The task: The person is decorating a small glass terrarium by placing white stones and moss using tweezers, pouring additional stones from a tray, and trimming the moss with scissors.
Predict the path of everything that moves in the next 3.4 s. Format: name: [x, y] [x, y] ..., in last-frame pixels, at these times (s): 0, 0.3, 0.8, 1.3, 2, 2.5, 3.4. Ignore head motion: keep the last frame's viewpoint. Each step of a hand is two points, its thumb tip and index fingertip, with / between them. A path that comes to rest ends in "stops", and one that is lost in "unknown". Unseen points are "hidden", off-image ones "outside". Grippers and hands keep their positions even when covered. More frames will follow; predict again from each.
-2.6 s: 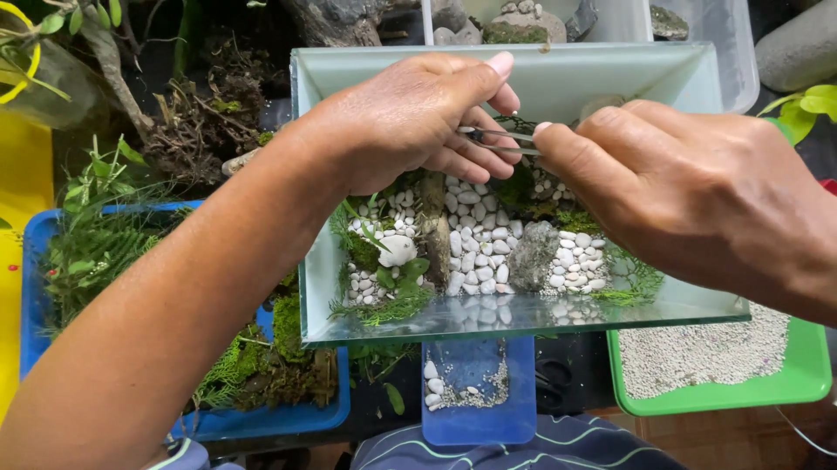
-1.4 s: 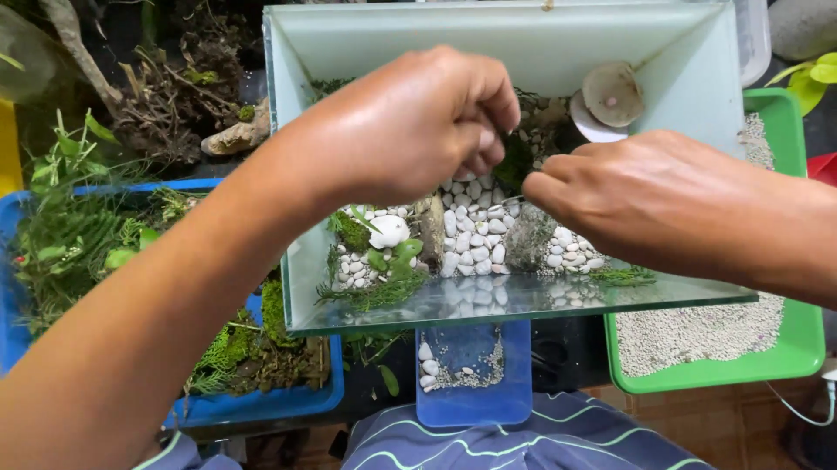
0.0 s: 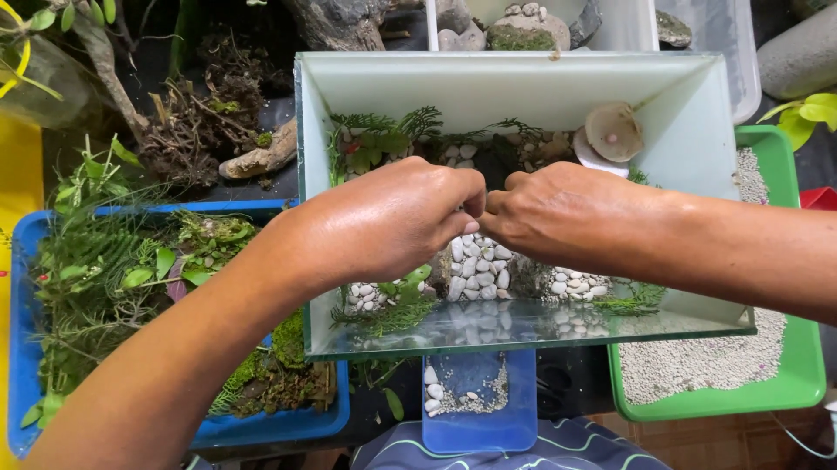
left hand: [470, 221]/[459, 231] [469, 222]/[458, 230] [468, 221]/[460, 229] [469, 221]/[460, 229] [470, 222]/[461, 231] [469, 221]/[460, 232] [386, 430]/[407, 388]
right hand: [529, 213]/[515, 228] [528, 210]/[521, 229] [522, 212]/[523, 231] [520, 211]/[520, 226] [555, 220]/[544, 231] [557, 219]/[536, 229] unknown

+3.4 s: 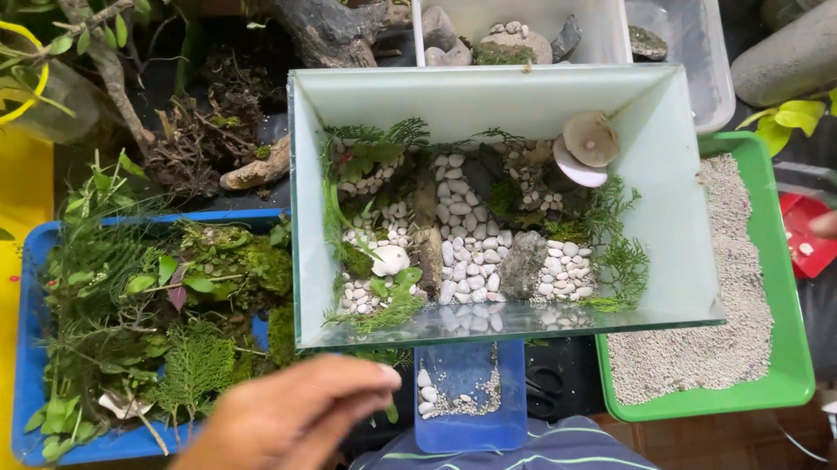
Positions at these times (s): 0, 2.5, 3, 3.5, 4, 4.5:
metal tweezers: hidden hidden hidden [827, 206] [768, 227] [739, 242]
bright green fan-shaped sprig: [196, 368] [196, 368] [196, 368] [196, 368] [196, 368] [234, 359]
left hand: [380, 420]/[400, 379] [270, 383]/[297, 412] [177, 343]/[159, 320] [112, 356]/outside [201, 381]/[175, 376] [235, 388]/[204, 354]

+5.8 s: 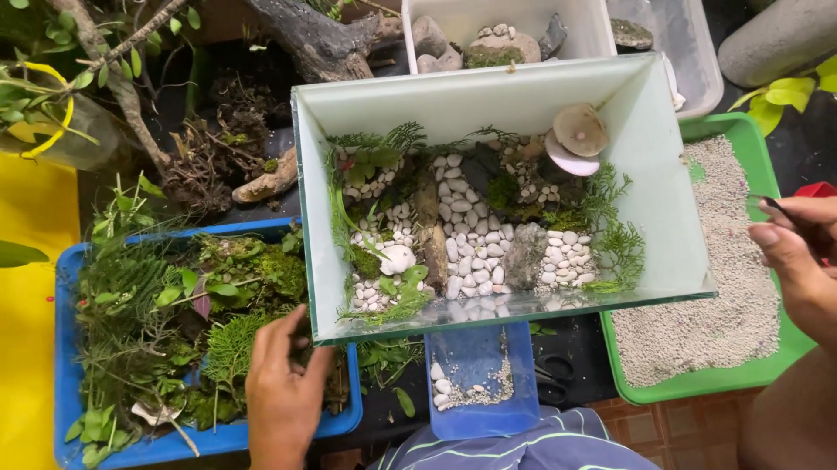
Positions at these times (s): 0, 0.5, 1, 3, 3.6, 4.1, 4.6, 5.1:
metal tweezers: [774, 211] [668, 277] [559, 344] hidden hidden [632, 362] [542, 375] [527, 376]
dark green cypress sprig: hidden hidden [335, 368] [461, 343] stops
left hand: [328, 347]/[300, 305] [320, 346]/[317, 322] [311, 364]/[300, 340] [458, 393]/[458, 350] [422, 388]/[454, 340] [430, 368]/[434, 345] [407, 378]/[422, 355] [402, 373]/[425, 337]
right hand: [762, 225]/[774, 203] [690, 294]/[692, 301] [534, 370]/[556, 329] unknown

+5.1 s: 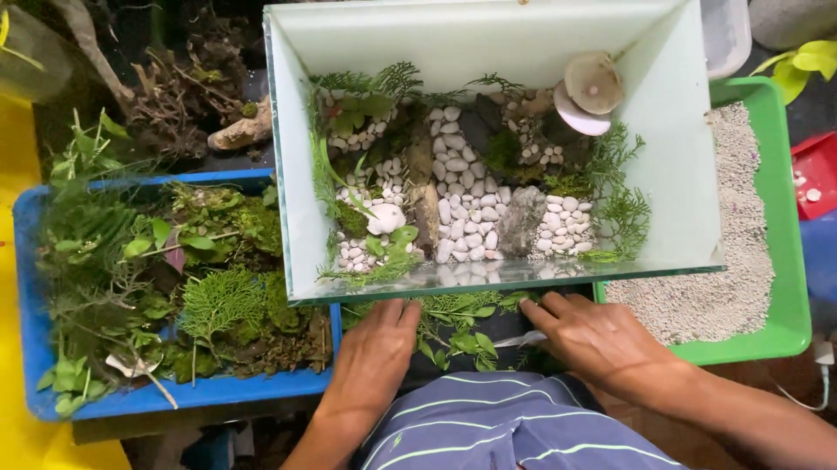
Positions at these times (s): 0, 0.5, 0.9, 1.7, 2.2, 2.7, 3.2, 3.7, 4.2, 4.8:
metal tweezers: [523, 345] [505, 346] [511, 378] [532, 324] [545, 292] stops
black and green scissors: [526, 339] [526, 339] [526, 339] [526, 339] [526, 339] [528, 343] [554, 396] [578, 436] [555, 426] [517, 392]
dark green cypress sprig: [455, 312] [466, 320] [438, 332] [444, 319] [453, 188] [473, 162] [457, 180] [492, 315] [481, 327] [468, 318]
left hand: [389, 338]/[414, 302] [450, 335]/[456, 311] [465, 371]/[469, 392] [459, 352]/[453, 305] [447, 215]/[457, 246] [463, 186]/[468, 183] [455, 201]/[454, 205] [481, 320]/[492, 276] [467, 333]/[479, 292] [478, 358]/[466, 298]
right hand: [551, 339]/[531, 300] [487, 352]/[483, 332] [496, 338]/[491, 317] [535, 315]/[517, 311] [523, 353]/[537, 339] [579, 348]/[534, 326] [554, 387]/[525, 372] [553, 418]/[506, 356] [538, 418]/[501, 354] [515, 385]/[497, 346]

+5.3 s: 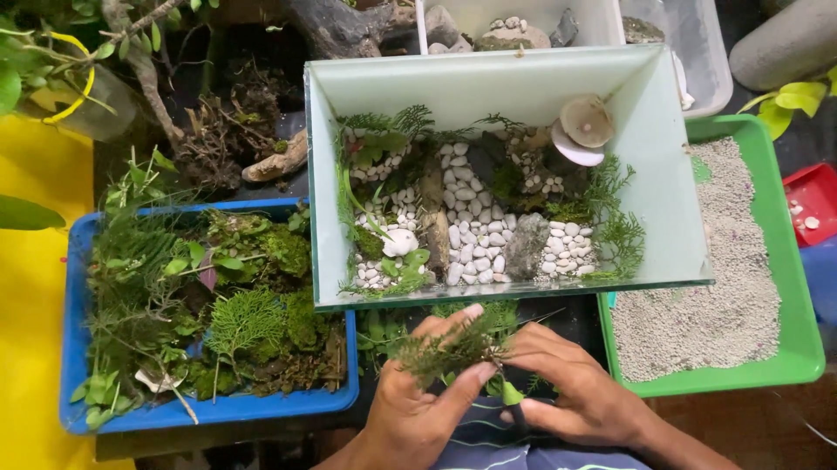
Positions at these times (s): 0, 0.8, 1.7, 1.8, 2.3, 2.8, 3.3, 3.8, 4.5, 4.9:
black and green scissors: [511, 394] [541, 392] [542, 385] [541, 383] [554, 381] [555, 378] [572, 383] [635, 381] [586, 362] [572, 363]
dark green cypress sprig: [458, 346] [482, 329] [488, 342] [488, 341] [492, 351] [491, 362] [485, 352] [506, 357] [513, 381] [511, 379]
left hand: [488, 365]/[482, 320] [495, 384]/[491, 347] [493, 389]/[495, 369] [492, 390]/[495, 361] [488, 390]/[498, 368] [491, 398]/[501, 374] [475, 386]/[481, 382] [472, 389]/[481, 350] [503, 397]/[524, 358] [504, 396]/[519, 362]
right hand: [513, 407]/[504, 368] [543, 411]/[520, 359] [549, 389]/[529, 359] [549, 388]/[530, 358] [547, 415]/[538, 349] [542, 405]/[530, 349] [568, 402]/[548, 357] [670, 397]/[621, 351] [591, 408]/[590, 347] [613, 373]/[576, 342]

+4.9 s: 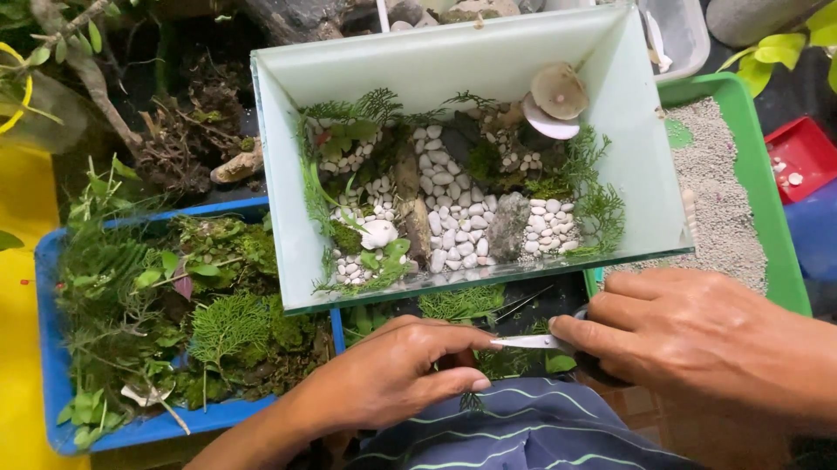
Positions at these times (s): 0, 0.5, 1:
black and green scissors: [558, 342] [543, 358] [512, 332]
dark green cypress sprig: [494, 366] [451, 345] [442, 325]
left hand: [487, 384]/[504, 346] [412, 358]/[424, 362] [424, 426]/[389, 436]
right hand: [600, 349]/[561, 321] [572, 364]/[556, 340] [547, 329]/[529, 328]

